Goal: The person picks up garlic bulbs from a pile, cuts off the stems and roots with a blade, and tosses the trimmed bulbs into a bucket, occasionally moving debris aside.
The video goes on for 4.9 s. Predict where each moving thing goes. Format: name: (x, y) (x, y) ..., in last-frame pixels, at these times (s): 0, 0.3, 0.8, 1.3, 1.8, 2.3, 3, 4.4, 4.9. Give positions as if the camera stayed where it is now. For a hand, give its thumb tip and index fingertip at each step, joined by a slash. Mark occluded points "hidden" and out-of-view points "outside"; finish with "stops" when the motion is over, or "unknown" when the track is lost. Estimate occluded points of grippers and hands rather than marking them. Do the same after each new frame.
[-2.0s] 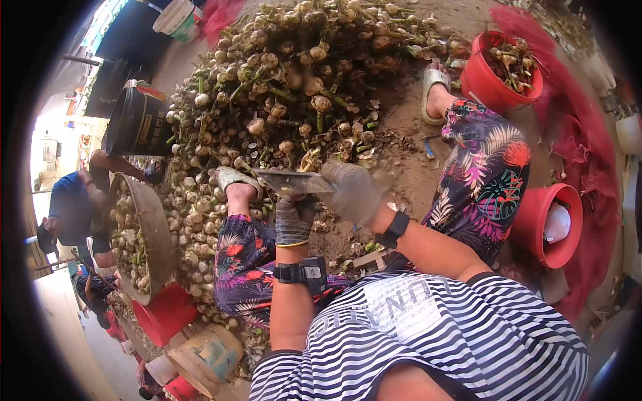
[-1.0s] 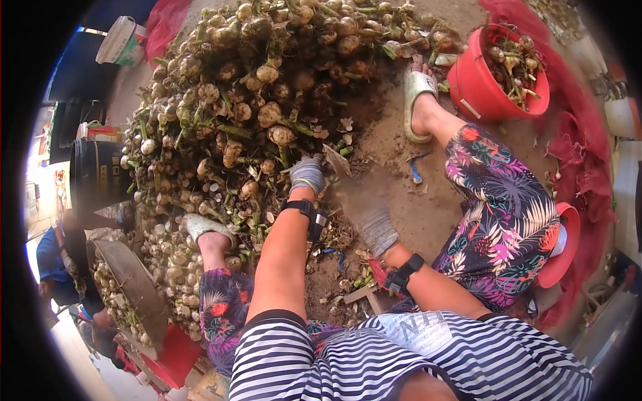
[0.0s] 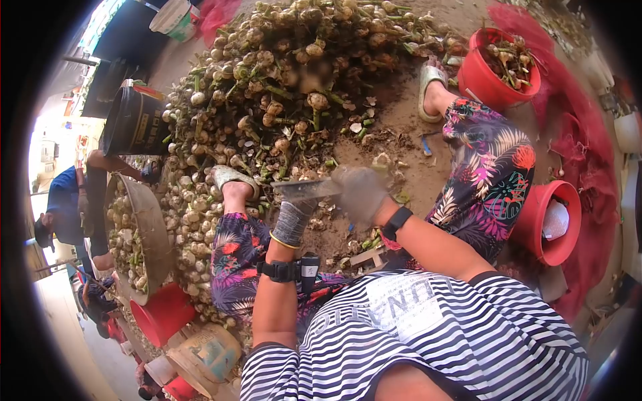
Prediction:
steel cleaver knife: (306, 188) (334, 141) (327, 145) (321, 148) (322, 165) (297, 172) (334, 139) (306, 166) (331, 143)
garlic bulb: (292, 168) (281, 176) hidden hidden hidden hidden hidden hidden hidden
garlic bulb: (282, 145) (282, 145) (282, 145) (292, 145) (308, 178) (285, 186) hidden hidden hidden
garlic bulb: (300, 127) (300, 127) (300, 127) (300, 127) (300, 127) (300, 127) (302, 127) (293, 180) hidden
left hand: (319, 203)/(315, 189) (295, 175)/(286, 167) (211, 189)/(218, 182) (300, 156)/(302, 148) (321, 194)/(322, 182) (275, 178)/(278, 172) (307, 130)/(296, 130) (291, 176)/(291, 176) (307, 110)/(300, 109)
right hand: (339, 189)/(338, 181) (353, 157)/(355, 156) (340, 176)/(342, 175) (342, 163)/(348, 166) (351, 182)/(351, 173) (319, 184)/(324, 179) (346, 156)/(350, 159) (329, 179)/(332, 176) (345, 162)/(346, 162)

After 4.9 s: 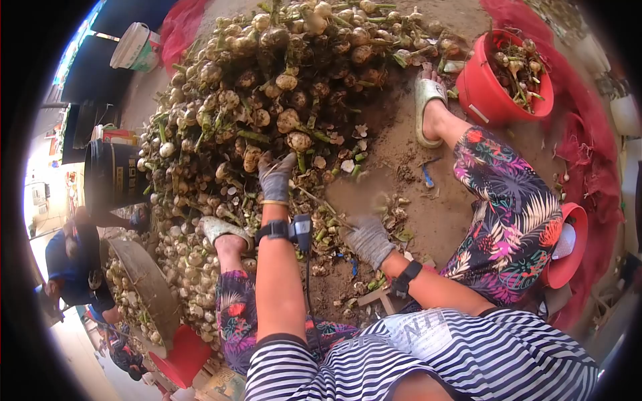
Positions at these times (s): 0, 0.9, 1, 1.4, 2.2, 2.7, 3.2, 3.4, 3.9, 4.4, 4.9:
steel cleaver knife: (324, 206) (305, 277) (308, 267) (322, 225) (345, 185) (296, 257) (338, 195) (335, 208) hidden hidden hidden
garlic bulb: (298, 141) (295, 262) (309, 293) (275, 268) hidden hidden hidden hidden hidden hidden hidden
garlic bulb: (288, 120) (288, 120) (288, 120) (288, 120) (289, 120) (291, 229) (285, 291) (268, 271) (116, 343) hidden hidden
garlic bulb: hidden (251, 159) (251, 159) (251, 159) (251, 159) (251, 159) (251, 159) (251, 159) (251, 159) (244, 152) (290, 281)
left hand: (289, 155)/(280, 153) (299, 277)/(296, 259) (337, 308)/(326, 283) (278, 272)/(279, 251) (291, 118)/(283, 123) (281, 247)/(279, 231) (299, 294)/(278, 256) (265, 265)/(264, 244) (118, 306)/(122, 274) (234, 158)/(239, 149) (283, 273)/(297, 271)
right hand: (343, 229)/(344, 225) (342, 271)/(343, 260) (360, 246)/(366, 244) (341, 248)/(344, 239) (355, 209)/(359, 210) (340, 255)/(341, 243) (364, 216)/(369, 213) (357, 235)/(361, 226) (343, 235)/(346, 225) (344, 224)/(349, 220) (345, 244)/(350, 240)

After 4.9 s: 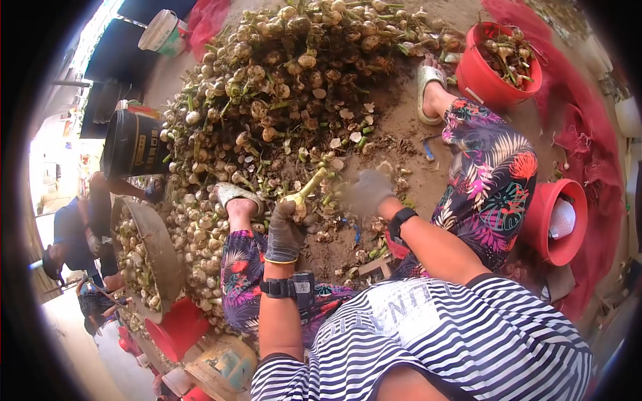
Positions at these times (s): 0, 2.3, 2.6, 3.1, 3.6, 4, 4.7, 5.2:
steel cleaver knife: hidden (300, 192) (315, 191) (325, 138) (338, 159) (345, 169) (338, 158) (332, 149)
garlic bulb: hidden (303, 175) (312, 185) (279, 195) (114, 260) hidden hidden hidden
left hand: (289, 203)/(302, 205) (306, 192)/(300, 172) (326, 204)/(323, 192) (292, 195)/(283, 184) (145, 194)/(156, 179) (250, 136)/(244, 142) (267, 128)/(249, 127) (309, 147)/(306, 146)
right hand: (347, 187)/(351, 187) (339, 190)/(341, 182) (345, 198)/(348, 190) (347, 170)/(350, 164) (346, 187)/(351, 183) (344, 181)/(349, 184) (349, 168)/(354, 170) (347, 165)/(354, 167)

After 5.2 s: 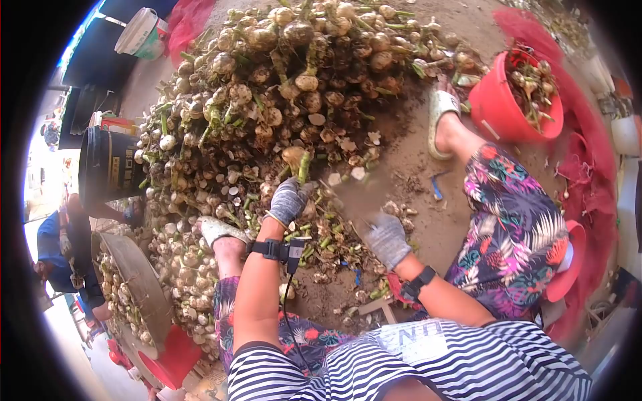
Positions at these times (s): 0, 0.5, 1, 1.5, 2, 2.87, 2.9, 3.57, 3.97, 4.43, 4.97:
steel cleaver knife: (339, 203) (356, 216) (312, 274) (314, 315) hidden hidden hidden (315, 320) hidden hidden hidden
garlic bulb: (298, 185) (322, 233) (309, 281) (307, 276) (179, 327) hidden hidden hidden hidden hidden hidden
garlic bulb: hidden hidden (279, 226) (279, 226) (279, 226) (274, 226) (276, 235) (325, 340) (320, 366) (288, 396) hidden
garlic bulb: (293, 156) (293, 156) (293, 156) (293, 156) (293, 156) (293, 156) (293, 156) (293, 156) (293, 156) (293, 156) (278, 158)
left hand: (308, 190)/(302, 187) (309, 246)/(307, 237) (313, 293)/(315, 271) (320, 298)/(314, 282) (173, 338)/(178, 312) (285, 224)/(272, 208) (285, 229)/(274, 213) (321, 303)/(318, 288) (321, 300)/(290, 280) (259, 339)/(254, 316) (277, 146)/(277, 153)
right hand: (358, 224)/(364, 224) (370, 246)/(372, 240) (348, 289)/(344, 276) (353, 308)/(354, 294) (377, 244)/(380, 234) (350, 242)/(354, 234) (349, 242)/(352, 234) (356, 313)/(358, 303) (375, 227)/(379, 220) (354, 272)/(359, 265) (353, 241)/(354, 237)

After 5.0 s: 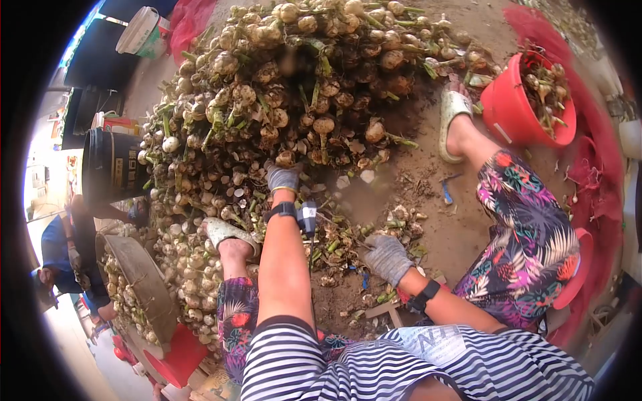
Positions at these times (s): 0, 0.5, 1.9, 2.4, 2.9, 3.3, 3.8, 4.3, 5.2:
steel cleaver knife: hidden (322, 246) (337, 226) (371, 195) (322, 299) (364, 211) (405, 192) (445, 173) (324, 330)
garlic bulb: (285, 159) (317, 235) hidden hidden hidden hidden hidden hidden hidden
garlic bulb: (323, 125) (323, 125) (323, 125) (322, 151) (308, 264) (294, 295) (179, 333) hidden hidden
garlic bulb: (374, 131) (374, 131) (374, 131) (374, 131) (374, 131) (374, 131) (374, 131) (378, 129) (314, 281)
left hand: (283, 147)/(283, 154) (330, 261)/(325, 233) (244, 241)/(224, 225) (330, 156)/(320, 138) (328, 283)/(319, 262) (309, 294)/(294, 278) (182, 310)/(179, 287) (379, 108)/(385, 120) (327, 311)/(313, 287)
right hand: (361, 249)/(363, 244) (359, 253)/(367, 244) (361, 251)/(363, 244) (384, 223)/(385, 222) (358, 296)/(367, 285) (387, 247)/(392, 237) (368, 264)/(366, 254) (436, 196)/(432, 198) (370, 314)/(375, 306)

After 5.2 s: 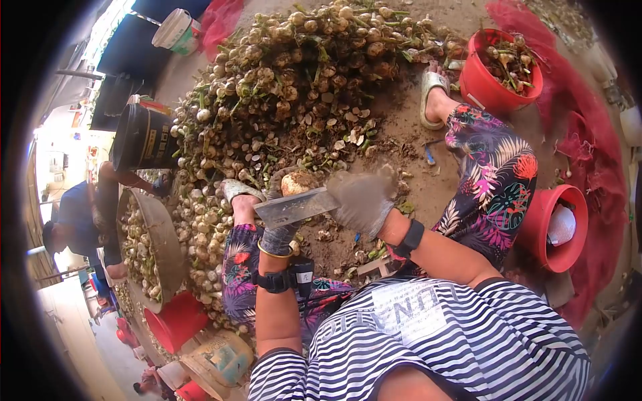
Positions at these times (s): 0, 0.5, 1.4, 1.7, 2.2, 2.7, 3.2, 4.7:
steel cleaver knife: (296, 207) hidden hidden (358, 143) (355, 142) (350, 137) (366, 141) (298, 214)
left hand: (304, 207)/(297, 189) (302, 190)/(295, 173) (280, 126)/(279, 124) (345, 106)/(334, 102) (328, 110)/(311, 114) (318, 121)/(309, 122) (332, 106)/(314, 109) (288, 220)/(292, 207)
right hand: (332, 197)/(338, 192) (368, 168)/(374, 165) (350, 174)/(353, 173) (362, 160)/(367, 163) (364, 162)/(367, 165) (358, 161)/(363, 164) (364, 162)/(366, 166) (336, 211)/(340, 197)

